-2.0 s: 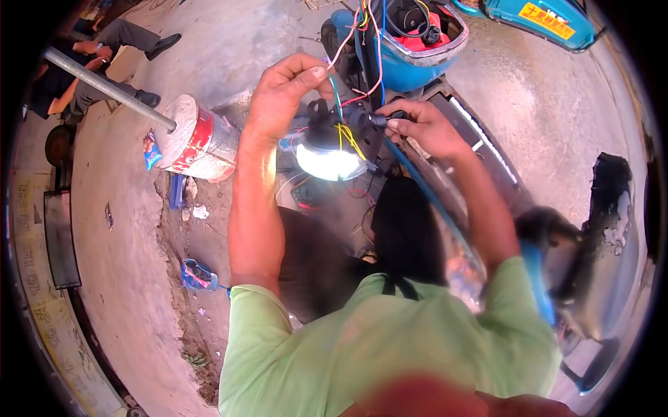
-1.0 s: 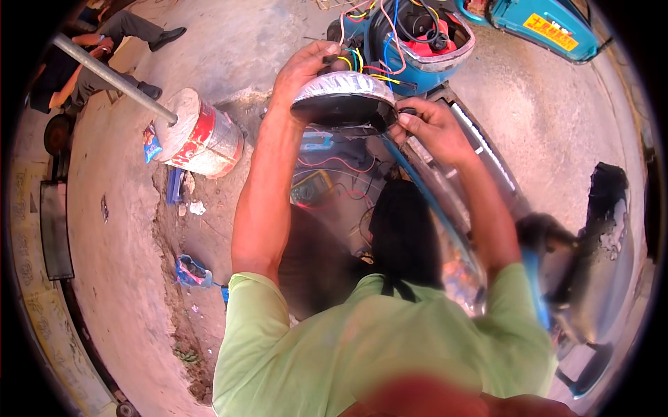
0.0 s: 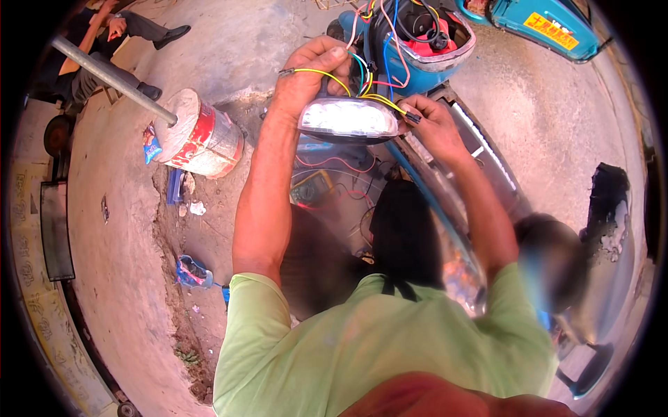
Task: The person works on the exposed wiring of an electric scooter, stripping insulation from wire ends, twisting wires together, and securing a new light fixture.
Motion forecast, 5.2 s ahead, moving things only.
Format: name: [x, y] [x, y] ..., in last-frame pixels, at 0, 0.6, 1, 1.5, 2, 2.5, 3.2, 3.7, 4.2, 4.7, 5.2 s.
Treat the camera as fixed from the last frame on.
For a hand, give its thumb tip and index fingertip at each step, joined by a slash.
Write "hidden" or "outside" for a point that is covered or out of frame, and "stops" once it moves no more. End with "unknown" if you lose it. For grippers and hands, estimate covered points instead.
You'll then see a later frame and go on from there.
LED headlight with wire leads: [348, 120] [348, 124] [349, 130] [348, 134] [350, 139] [350, 134] [352, 137] [355, 136] [361, 134] stops
pink scooter harness wire: [355, 28] [361, 30] [364, 37] [360, 39] [362, 41] [348, 35] [345, 36] [347, 37] [358, 38] stops
left hand: [343, 50]/[350, 55] [348, 56]/[354, 60] [352, 63]/[358, 66] [348, 68]/[353, 70] [354, 71]/[356, 70] [343, 64]/[349, 66] [345, 64]/[350, 63] [347, 65]/[352, 64] [353, 67]/[357, 65] [352, 69]/[358, 66] [347, 63]/[357, 66]
right hand: [402, 109]/[396, 110] [396, 106]/[393, 116] [395, 110]/[393, 119] [405, 50]/[401, 41] [374, 83]/[370, 76] [379, 67]/[371, 65] [371, 66]/[367, 64] [367, 67]/[359, 62] [364, 72]/[360, 71] [360, 83]/[370, 88] [357, 79]/[367, 85]

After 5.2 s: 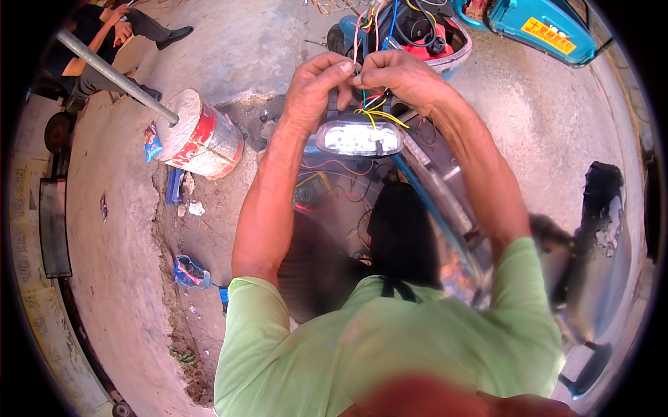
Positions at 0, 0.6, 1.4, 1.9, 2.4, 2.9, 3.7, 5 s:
LED headlight with wire leads: [359, 138] [348, 113] [340, 102] [339, 105] [342, 117] [347, 124] stops
pink scooter harness wire: [356, 42] [333, 31] [328, 31] [327, 29] [335, 30] stops
left hand: [347, 65]/[357, 68] [329, 50]/[336, 62] [321, 49]/[333, 53] [320, 46]/[331, 52] [331, 52]/[337, 59] [338, 54]/[343, 61] [341, 56]/[345, 65] [333, 55]/[338, 62]
right hand: [356, 81]/[366, 87] [390, 50]/[376, 45] [396, 116]/[394, 95] [395, 114]/[392, 97] [395, 114]/[392, 97] [402, 119]/[391, 102] [395, 118]/[390, 102] [393, 119]/[387, 99]

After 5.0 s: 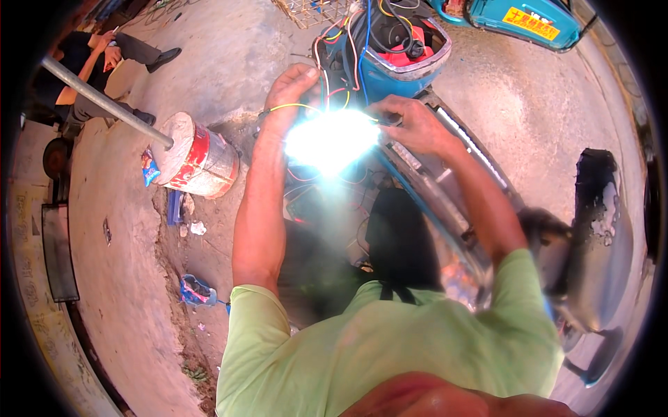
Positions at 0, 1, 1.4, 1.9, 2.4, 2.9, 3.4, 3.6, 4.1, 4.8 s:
LED headlight with wire leads: [333, 139] [334, 136] [330, 138] [333, 137] [333, 135] [338, 133] [347, 134] stops
pink scooter harness wire: [316, 49] [318, 46] [323, 44] [334, 46] [335, 45] [343, 44] stops
left hand: [313, 72]/[318, 78] [318, 68]/[321, 70] [316, 67]/[321, 71] [314, 65]/[322, 73] [314, 63]/[321, 72] [316, 64]/[322, 64] [329, 72]/[316, 54] [326, 70]/[324, 67] [313, 62]/[325, 72] [325, 71]/[325, 71]
right hand: [379, 129]/[371, 109] [330, 77]/[329, 67] [326, 64]/[319, 59] [328, 70]/[328, 69] [326, 67]/[323, 65] [333, 67]/[329, 67] [338, 62]/[330, 66] [336, 63]/[329, 68] [334, 63]/[333, 63] [336, 67]/[331, 69]

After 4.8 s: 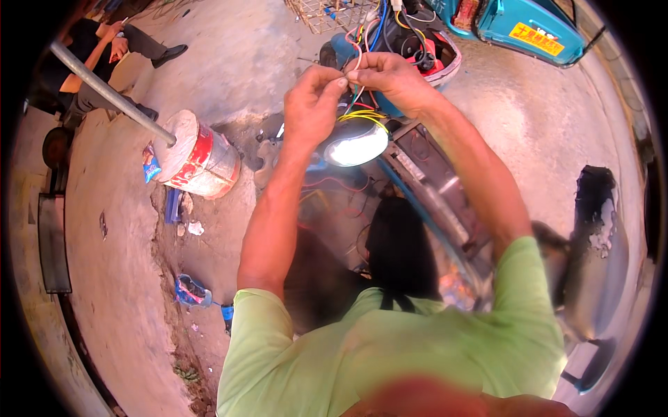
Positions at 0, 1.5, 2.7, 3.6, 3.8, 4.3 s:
pink scooter harness wire: [358, 54] [336, 60] [328, 60] [338, 60] [337, 55] [342, 54]
left hand: [340, 78]/[339, 79] [319, 70]/[326, 84] [308, 68]/[324, 93] [331, 75]/[338, 89] [326, 73]/[333, 86] [332, 69]/[335, 82]
right hand: [351, 75]/[345, 76] [334, 78]/[336, 82] [333, 78]/[337, 85] [349, 76]/[345, 77] [361, 66]/[365, 64] unknown

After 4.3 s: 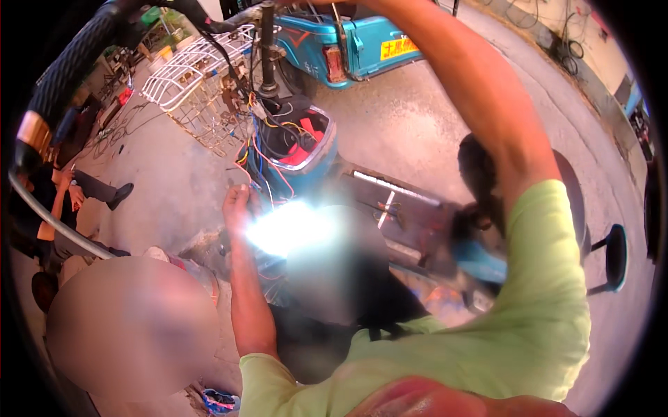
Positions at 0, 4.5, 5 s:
LED headlight with wire leads: [284, 228] [274, 238] [274, 237]

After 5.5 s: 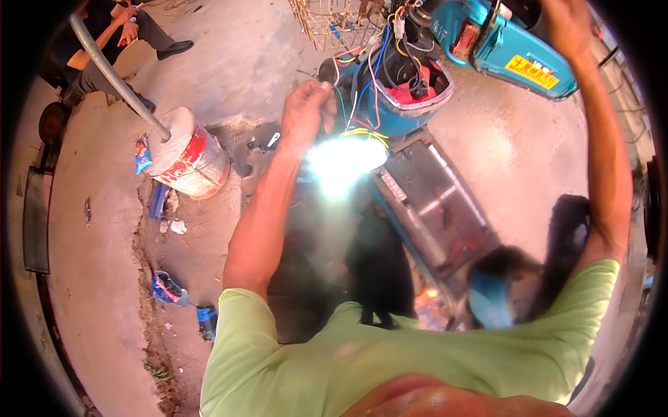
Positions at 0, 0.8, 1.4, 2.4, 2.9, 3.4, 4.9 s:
LED headlight with wire leads: [347, 157] [349, 165] [338, 182] [355, 176] [360, 176] [358, 172] [363, 172]
pink scooter harness wire: [336, 69] [332, 73] [336, 88] [341, 86] [342, 87] stops
left hand: [327, 85]/[330, 95] [325, 91]/[332, 101] [330, 110]/[333, 118] [336, 98]/[344, 117] [339, 97]/[344, 117] [343, 96]/[348, 105] [343, 97]/[351, 116]
right hand: outside [333, 94]/[334, 95] [339, 113]/[340, 115] [352, 113]/[354, 115] [349, 115]/[354, 119] [353, 117]/[358, 120] [354, 112]/[358, 118]

